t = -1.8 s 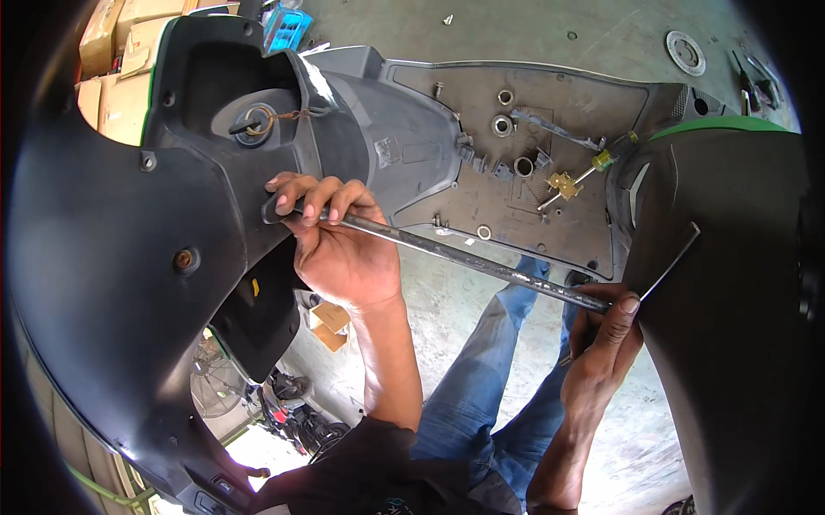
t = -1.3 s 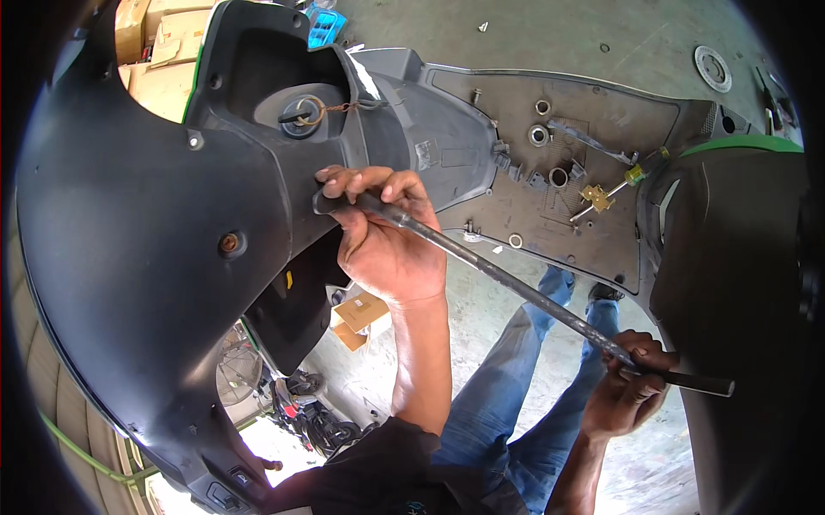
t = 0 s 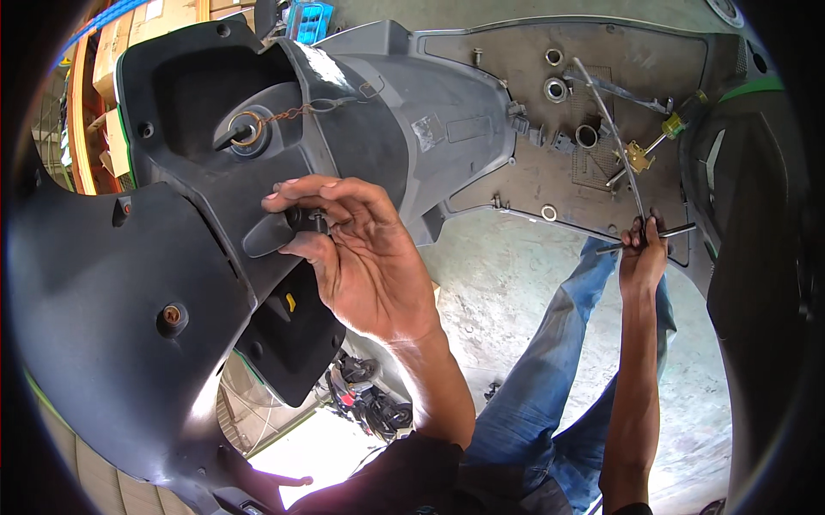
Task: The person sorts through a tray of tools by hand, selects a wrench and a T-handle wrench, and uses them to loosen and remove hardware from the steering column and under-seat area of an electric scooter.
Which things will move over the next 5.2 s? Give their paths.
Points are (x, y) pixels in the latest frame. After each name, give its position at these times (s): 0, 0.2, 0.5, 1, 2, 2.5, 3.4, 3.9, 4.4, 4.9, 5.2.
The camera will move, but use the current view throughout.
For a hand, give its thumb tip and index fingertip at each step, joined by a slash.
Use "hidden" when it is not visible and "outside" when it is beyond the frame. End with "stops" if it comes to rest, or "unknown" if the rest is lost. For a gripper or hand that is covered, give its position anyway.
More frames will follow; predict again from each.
metal T-handle socket wrench: (616, 144) (629, 129) (596, 125) stops
black plastic luggage hook: (273, 233) (284, 230) (348, 223) (400, 201) (290, 207) (267, 227) (268, 243) (260, 232) stops
small metal bolt: (317, 220) (333, 217) hidden hidden (353, 150) (346, 185) (287, 204) hidden hidden hidden hidden
left hand: (280, 244)/(264, 206) (293, 241)/(277, 197) (363, 263)/(342, 192) (413, 250)/(405, 171) (297, 222)/(292, 154) (283, 241)/(275, 184) (298, 248)/(297, 199) (274, 224)/(232, 230) (273, 224)/(238, 229) stops
right hand: (653, 219)/(651, 209) (655, 209)/(649, 205) (480, 270)/(465, 230) (444, 231)/(421, 199) (381, 164)/(358, 139) (372, 186)/(348, 172) (307, 201)/(292, 185) (307, 200)/(296, 190) (302, 206)/(292, 198) (305, 199)/(293, 187) (301, 201)/(286, 190)

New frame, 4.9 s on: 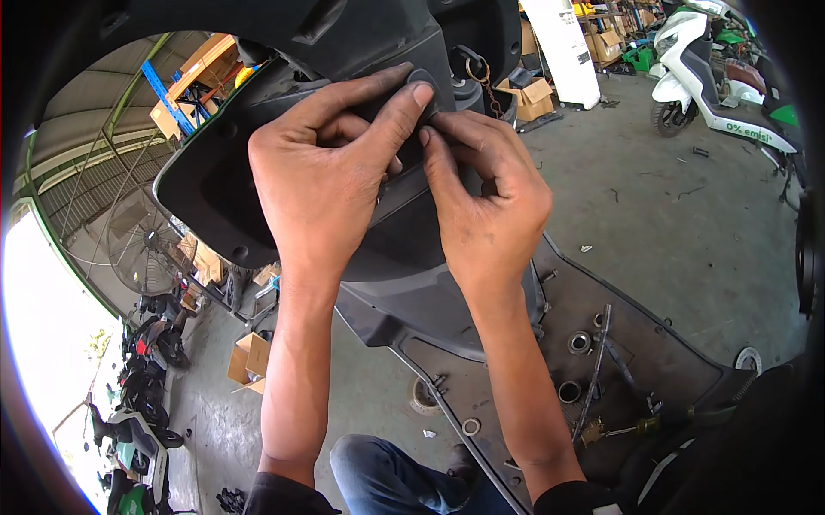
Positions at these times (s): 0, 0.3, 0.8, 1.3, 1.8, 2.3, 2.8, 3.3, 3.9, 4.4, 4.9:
black plastic luggage hook: (420, 88) (418, 87) (419, 85) (418, 85) (421, 95) (441, 112) (435, 104) (425, 94) stops
left hand: (418, 99)/(390, 79) (420, 95)/(389, 79) (423, 93)/(390, 87) (418, 91)/(391, 83) (389, 133)/(367, 94) (399, 163)/(405, 116) (384, 155)/(378, 117) (422, 119)/(397, 102) (414, 104)/(403, 96) stops

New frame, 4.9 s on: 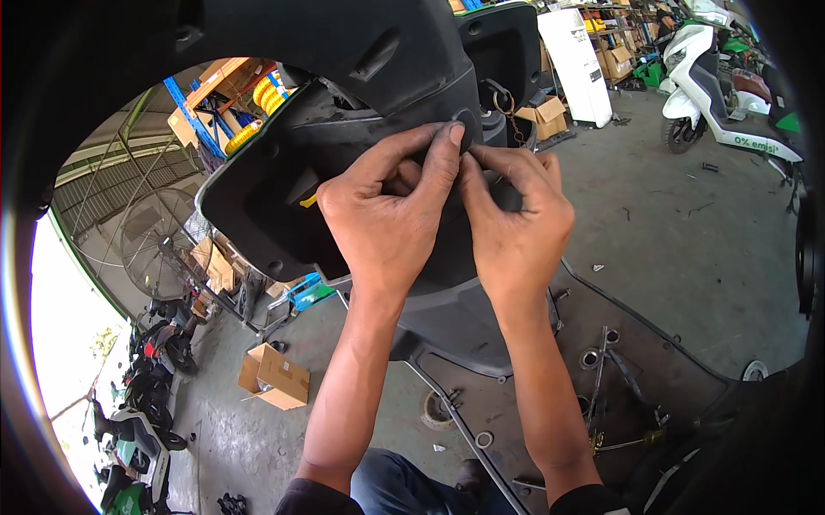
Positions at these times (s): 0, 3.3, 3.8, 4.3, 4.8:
metal T-handle socket wrench: (597, 384) (537, 396) (607, 347) (633, 212) (595, 267)
scooter handlebar with black housing: (297, 26) hidden (430, 51) (418, 46) (388, 43)
left hand: (446, 139)/(434, 132) (114, 145)/(125, 134) (127, 153)/(137, 136) (117, 151)/(131, 136) (118, 156)/(131, 149)
right hand: (464, 165)/(479, 153) (581, 365)/(573, 295) (675, 271)/(596, 300) (744, 197)/(710, 220) (710, 320)/(663, 332)

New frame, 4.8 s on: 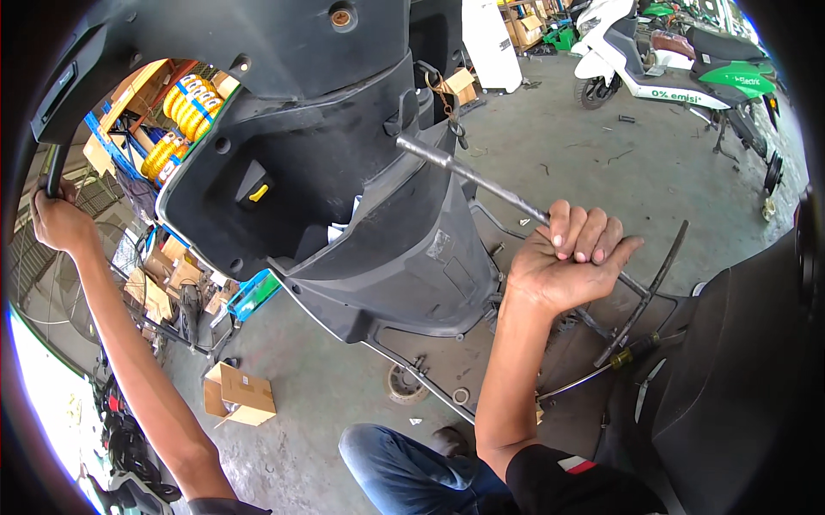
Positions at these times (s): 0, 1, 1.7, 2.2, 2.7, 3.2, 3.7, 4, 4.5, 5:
metal T-handle socket wrench: (531, 212) (529, 200) (506, 225) (492, 243) (500, 243) (505, 253) (507, 257) (502, 258) (519, 227) (544, 241)
scooter handlebar with black housing: (303, 32) (308, 32) (318, 37) (307, 30) (286, 18) outside outside outside outside (230, 3)
left hand: (45, 190)/(57, 180) (52, 199)/(56, 195) (51, 200)/(54, 200) unknown
right hand: (642, 245)/(601, 259) (577, 249)/(579, 199) (541, 267)/(537, 244) (505, 279)/(535, 269) (497, 268)/(527, 270) (476, 272)/(515, 262) (467, 276)/(503, 264) (473, 272)/(502, 261) (516, 268)/(524, 235) (551, 261)/(538, 235)

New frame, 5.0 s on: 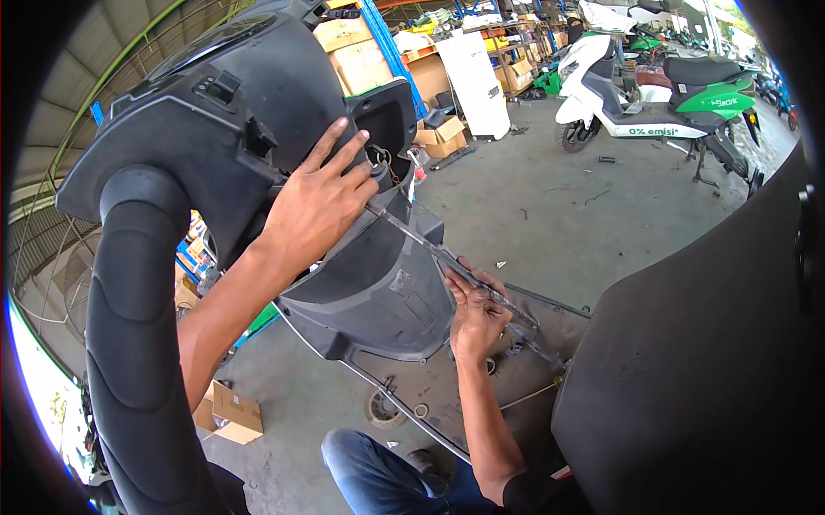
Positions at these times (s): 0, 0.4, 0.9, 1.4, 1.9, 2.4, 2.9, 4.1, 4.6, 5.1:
metal T-handle socket wrench: (464, 273) (462, 278) (524, 327) (552, 273) stops
scooter handlebar with black housing: (251, 103) (254, 99) (254, 99) (262, 104) (265, 108) (265, 108) (268, 99) hidden hidden (350, 100)
left hand: (358, 196)/(368, 184) (355, 195)/(363, 185) (360, 202)/(366, 189) (357, 199)/(365, 186) (356, 200)/(370, 186) (358, 199)/(376, 172) (360, 197)/(384, 160) unknown
right hand: (478, 289)/(472, 270) (470, 277)/(467, 283) (467, 308)/(450, 316) (516, 311)/(530, 307) (508, 308)/(520, 310) (505, 306)/(518, 306) (505, 304)/(517, 302) (517, 306)/(520, 303) (499, 309)/(505, 305) (517, 303)/(522, 299)

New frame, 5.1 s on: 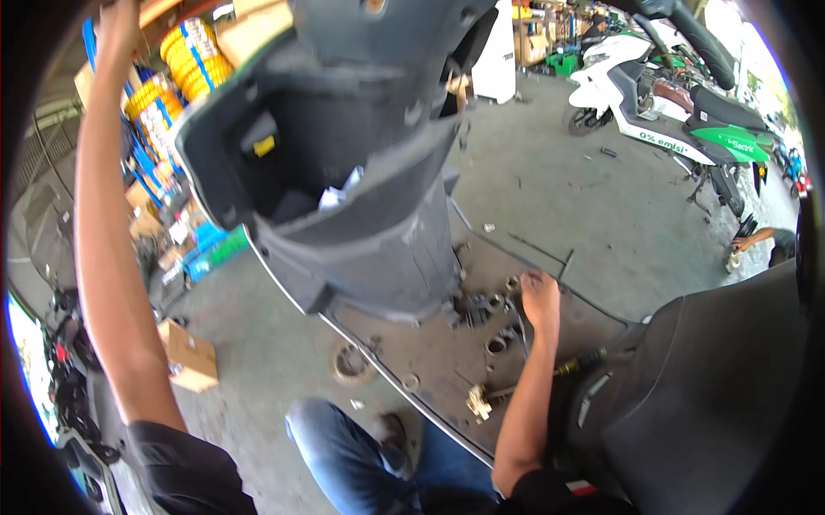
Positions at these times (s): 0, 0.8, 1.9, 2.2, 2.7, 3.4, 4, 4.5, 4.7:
metal T-handle socket wrench: (541, 250) (541, 250) (541, 250) (547, 256) (542, 279) (553, 275) (576, 265) (565, 241) (565, 242)
scooter handlebar with black housing: (387, 19) outside hidden hidden hidden hidden hidden hidden hidden
left hand: outside (404, 128)/(332, 49) (496, 284)/(507, 277) (500, 287)/(505, 283) (505, 286)/(508, 283) (507, 277)/(511, 267) (450, 278)/(458, 274) (478, 267)/(479, 253) (480, 303)/(480, 286)
right hand: (528, 278)/(531, 274) (542, 274)/(540, 272) (566, 268)/(564, 263) (563, 293)/(566, 286) (548, 298)/(557, 288) (522, 184)/(525, 191) (565, 235)/(560, 249) (565, 253)/(561, 272) (566, 255)/(563, 271)

